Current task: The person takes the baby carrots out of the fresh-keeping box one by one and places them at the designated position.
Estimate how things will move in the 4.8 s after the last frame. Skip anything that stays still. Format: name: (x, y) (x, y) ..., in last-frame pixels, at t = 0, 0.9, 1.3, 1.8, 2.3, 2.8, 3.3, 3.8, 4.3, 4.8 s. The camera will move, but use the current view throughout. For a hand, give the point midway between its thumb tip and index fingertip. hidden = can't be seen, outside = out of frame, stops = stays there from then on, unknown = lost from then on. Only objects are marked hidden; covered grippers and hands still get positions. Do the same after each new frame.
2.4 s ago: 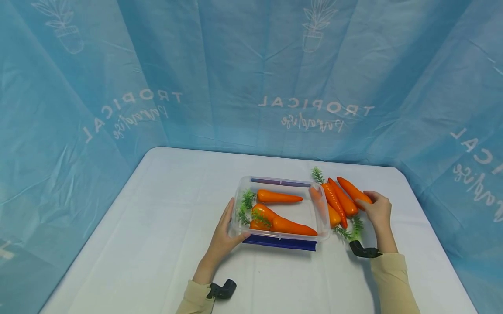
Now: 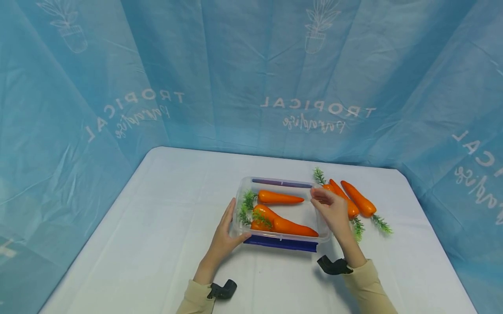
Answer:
orange toy carrot with green leaves: (292, 228) (292, 228) (292, 228) (288, 227) (288, 226) (286, 223) (288, 215) (295, 198) (315, 188) (332, 188)
right hand: (306, 194) (284, 210) (282, 215) (280, 223) (280, 225) (280, 220) (282, 213) (290, 199) (310, 188) (328, 187)

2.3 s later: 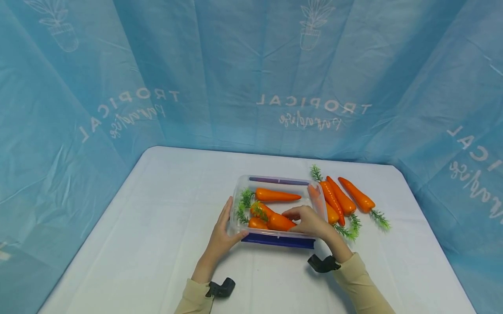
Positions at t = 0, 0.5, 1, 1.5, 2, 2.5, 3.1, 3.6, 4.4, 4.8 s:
orange toy carrot with green leaves: (285, 224) (283, 220) (285, 213) (292, 196) (311, 185) (329, 185) (340, 187) (349, 191) (353, 194) (357, 197)
right hand: (278, 223) (277, 218) (279, 211) (287, 197) (307, 186) (325, 184) (336, 186) (344, 191) (349, 196) (353, 196)

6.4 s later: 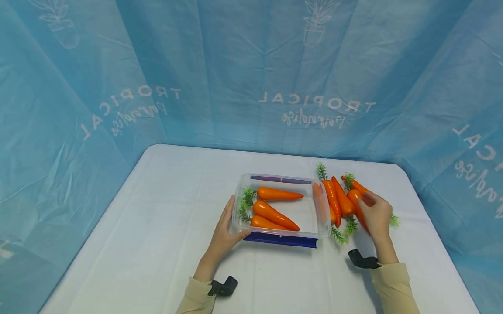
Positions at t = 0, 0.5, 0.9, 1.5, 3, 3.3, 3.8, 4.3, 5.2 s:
orange toy carrot with green leaves: (274, 215) (274, 215) (274, 215) (274, 215) (274, 215) (274, 215) (275, 216) (274, 214) (276, 200)
right hand: (353, 194) (337, 189) (321, 189) (294, 193) (272, 210) (272, 213) (274, 217) (273, 213) (279, 201)

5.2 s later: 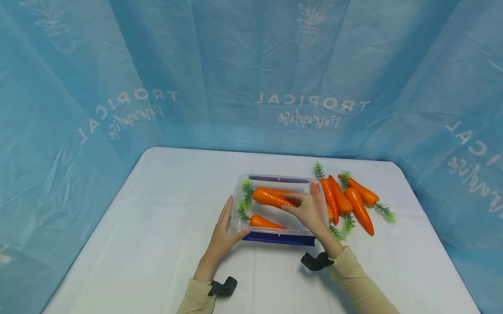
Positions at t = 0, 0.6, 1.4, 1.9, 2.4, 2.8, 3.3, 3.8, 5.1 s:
orange toy carrot with green leaves: (273, 200) (298, 179) (330, 182) (331, 188) (327, 193) (328, 192) (330, 196) stops
right hand: (277, 201) (302, 185) (331, 187) (331, 193) (327, 197) (328, 195) (323, 187) (299, 187) (259, 205)

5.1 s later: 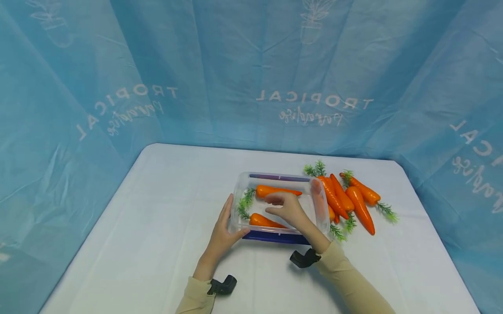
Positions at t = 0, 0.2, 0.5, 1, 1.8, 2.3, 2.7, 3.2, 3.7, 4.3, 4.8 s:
orange toy carrot with green leaves: (266, 222) (266, 222) (266, 222) (266, 221) (266, 224) (265, 220) (265, 209) (269, 199) (292, 181) (328, 179) (344, 189)
right hand: (260, 204) (258, 205) (256, 210) (258, 216) (261, 222) (259, 218) (258, 206) (261, 197) (286, 179) (320, 175) (335, 183)

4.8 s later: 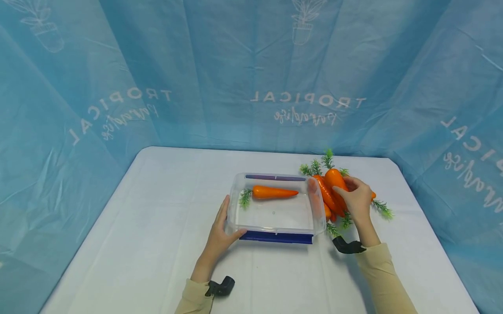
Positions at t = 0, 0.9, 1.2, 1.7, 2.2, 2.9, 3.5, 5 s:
right hand: (331, 181) (333, 188) (335, 186) (320, 178) (290, 181) (273, 188) (274, 193) (278, 195)

